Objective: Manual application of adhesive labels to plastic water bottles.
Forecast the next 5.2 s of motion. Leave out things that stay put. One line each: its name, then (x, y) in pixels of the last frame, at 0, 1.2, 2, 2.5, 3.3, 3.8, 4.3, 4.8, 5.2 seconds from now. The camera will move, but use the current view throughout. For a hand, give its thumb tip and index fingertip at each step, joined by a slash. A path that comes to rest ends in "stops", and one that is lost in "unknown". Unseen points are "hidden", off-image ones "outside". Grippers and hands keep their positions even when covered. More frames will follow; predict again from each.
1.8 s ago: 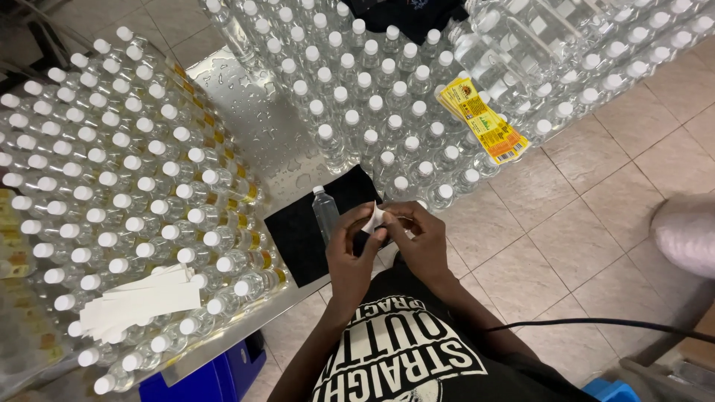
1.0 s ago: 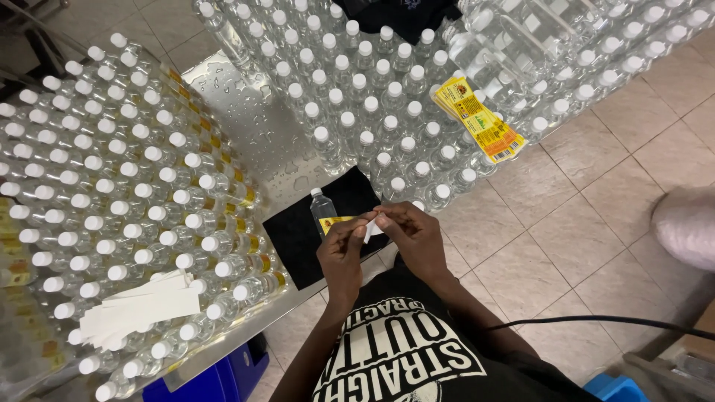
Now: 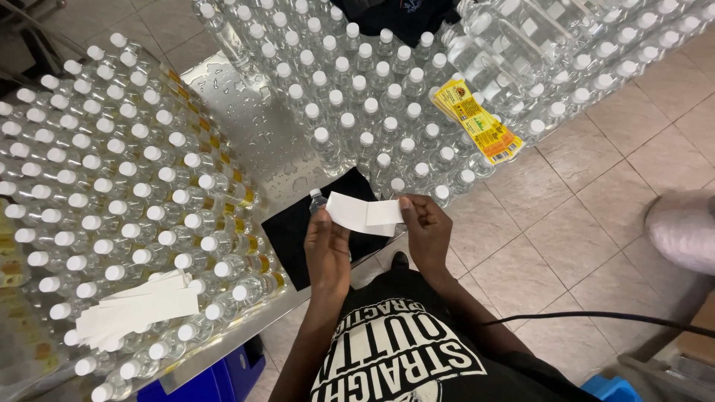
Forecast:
yellow adhesive label: (369, 216) (361, 212) (330, 228) (335, 212) (314, 235) (333, 226) (343, 231) (336, 234) (334, 240)
white label backing strip: (349, 212) (357, 220) (255, 250) (131, 311) (140, 308) stops
left hand: (323, 213)/(332, 209) (371, 257)/(340, 208) (197, 265)/(212, 243) (64, 321)/(50, 323) (302, 238)/(280, 240) (314, 233)/(302, 230) (322, 241)/(321, 238) (319, 238)/(316, 248) (314, 243)/(312, 255)
right hand: (404, 199)/(400, 197) (383, 202)/(380, 199) (372, 216)/(368, 211) (367, 217)/(357, 208) (365, 247)/(354, 251) (356, 248)/(350, 233) (360, 232)/(358, 230) (350, 235)/(354, 235) (346, 242)/(351, 240)

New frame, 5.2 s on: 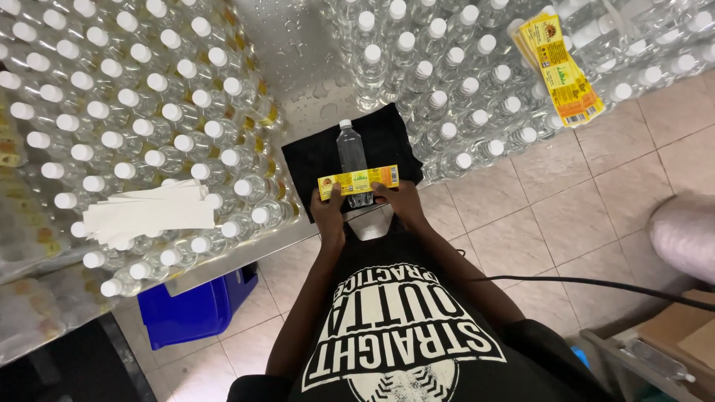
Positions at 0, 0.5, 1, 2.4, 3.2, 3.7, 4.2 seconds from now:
clear water bottle with white cap: (353, 164) (353, 164) (353, 164) (308, 182) (339, 187) (371, 190) (432, 156)
yellow adhesive label: (359, 181) (357, 184) (358, 185) (352, 180) (390, 204) (405, 220) (377, 149)
left hand: (338, 180)/(333, 192) (337, 183)/(333, 194) (339, 185)/(334, 197) (284, 164)/(273, 158) (346, 174)/(306, 155) (416, 205)/(375, 152) (405, 198)/(382, 175)
right hand: (370, 185)/(375, 184) (370, 186)/(375, 185) (371, 188)/(373, 188) (357, 210)/(363, 167) (370, 218)/(366, 155) (369, 218)/(385, 157) (401, 177)/(444, 137)

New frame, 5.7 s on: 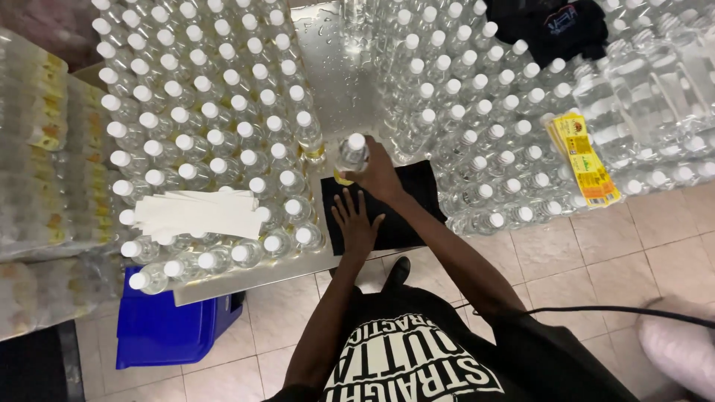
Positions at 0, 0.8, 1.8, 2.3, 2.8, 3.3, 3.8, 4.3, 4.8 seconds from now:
clear water bottle with white cap: (351, 159) (311, 159) (319, 165) stops
clear water bottle with white cap: hidden hidden hidden (363, 67) (399, 212) (401, 205) stops
yellow adhesive label: (344, 178) (315, 177) hidden hidden (326, 175) stops
yellow adhesive label: (585, 159) (585, 159) (585, 159) (585, 159) (585, 159) (585, 159) (585, 159) (617, 167) (579, 269)
left hand: (385, 213)/(361, 191) (384, 223)/(368, 203) (391, 218)/(369, 197) (387, 216)/(368, 195) (370, 219)/(360, 197) (364, 197)/(362, 180) (406, 190)/(394, 170) (451, 217)/(445, 199) (558, 241)/(555, 225)
right hand: (340, 174)/(357, 138) (313, 173)/(325, 144) (330, 3)/outside (354, 29)/(359, 31) (381, 180)/(390, 178) (368, 198)/(368, 181) (566, 224)/(563, 203) (626, 212)/(628, 204) (570, 243)/(581, 221)

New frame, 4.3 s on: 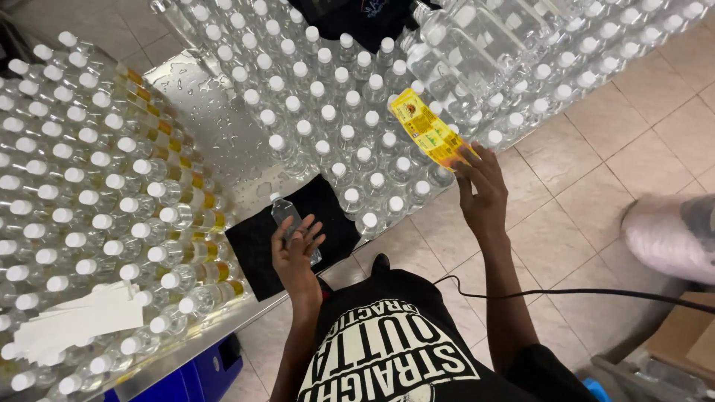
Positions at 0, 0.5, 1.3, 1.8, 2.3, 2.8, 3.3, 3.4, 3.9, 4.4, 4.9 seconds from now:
yellow adhesive label: (430, 131) (389, 253) (301, 242) (313, 239) (279, 243) (311, 238) (317, 248) (313, 253) (269, 260) (303, 238) (273, 222)
white label backing strip: hidden (392, 255) (300, 241) (311, 240) (277, 245) (306, 265) (287, 266) (289, 270) (158, 296) (96, 313) (75, 322)
left hand: (296, 234)/(290, 217) (360, 233)/(354, 218) (282, 250)/(276, 240) (282, 250)/(280, 244) (236, 239)/(234, 231) (270, 254)/(264, 240) (285, 275)/(289, 243) (268, 271)/(286, 250) (70, 318)/(98, 299) (8, 324)/(1, 324) (281, 260)/(265, 240)
right hand: (455, 169)/(451, 162) (370, 232)/(366, 210) (279, 256)/(275, 230) (311, 235)/(310, 226) (326, 254)/(324, 239) (329, 240)/(327, 233) (295, 269)/(290, 260) (289, 274)/(283, 265) (307, 258)/(303, 252) (309, 248)/(310, 240) (262, 263)/(259, 247)

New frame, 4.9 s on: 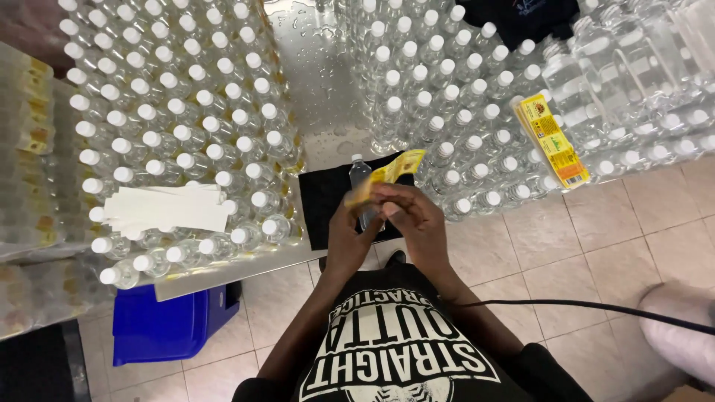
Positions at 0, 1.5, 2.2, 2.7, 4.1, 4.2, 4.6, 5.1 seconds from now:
clear water bottle with white cap: (362, 188) (362, 188) (362, 188) (362, 188) (362, 188) (362, 188) (367, 194) (350, 198)
yellow adhesive label: (385, 176) (395, 196) (368, 210) stops
left hand: (387, 213)/(376, 190) (369, 227)/(369, 217) (357, 208)/(351, 214) (355, 211)/(350, 218) (358, 215)/(351, 220) (359, 215)/(353, 219) (359, 211)/(351, 214) (341, 183)/(322, 169)
right hand: (386, 208)/(383, 193) (416, 193)/(423, 186) (387, 208)/(389, 205) (383, 211)/(385, 206) (381, 213)/(385, 209) (379, 214)/(384, 210) (371, 211)/(384, 205) (371, 229)/(384, 199)

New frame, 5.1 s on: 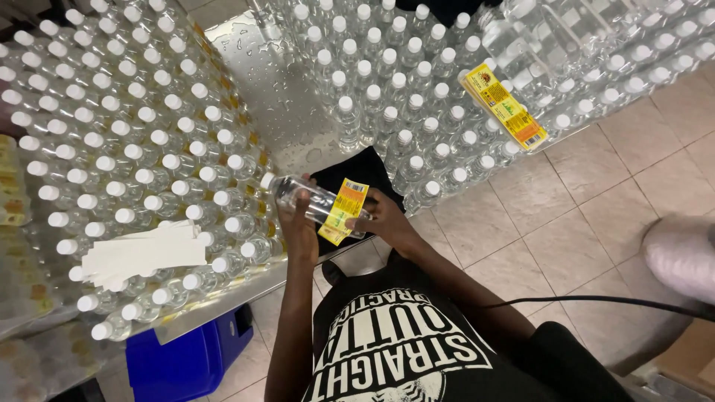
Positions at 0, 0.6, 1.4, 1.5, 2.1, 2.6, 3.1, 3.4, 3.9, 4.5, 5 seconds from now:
clear water bottle with white cap: (315, 202) (311, 201) (355, 194) (366, 186) (372, 197) (343, 200) (277, 194) (273, 193) (267, 200) (267, 200) hidden
yellow adhesive label: (344, 211) (345, 219) (306, 212) (341, 208) (353, 220) (342, 222) (315, 215) (301, 211) (281, 205) (281, 205) hidden
left hand: (306, 190)/(286, 180) (326, 180)/(292, 176) (384, 209)/(344, 156) (379, 210)/(335, 161) (369, 222)/(346, 195) (325, 211)/(313, 197) (330, 213)/(303, 194) (329, 215)/(299, 196) (337, 204)/(315, 191) (304, 118)/(277, 109) unknown
right hand: (345, 227)/(354, 196) (334, 220)/(338, 183) (353, 218)/(361, 179) (359, 204)/(374, 170) (359, 227)/(374, 180) (341, 222)/(343, 181) (271, 208)/(278, 174) (272, 207)/(273, 175) (342, 209)/(345, 187) (345, 213)/(351, 184) (344, 207)/(350, 177)

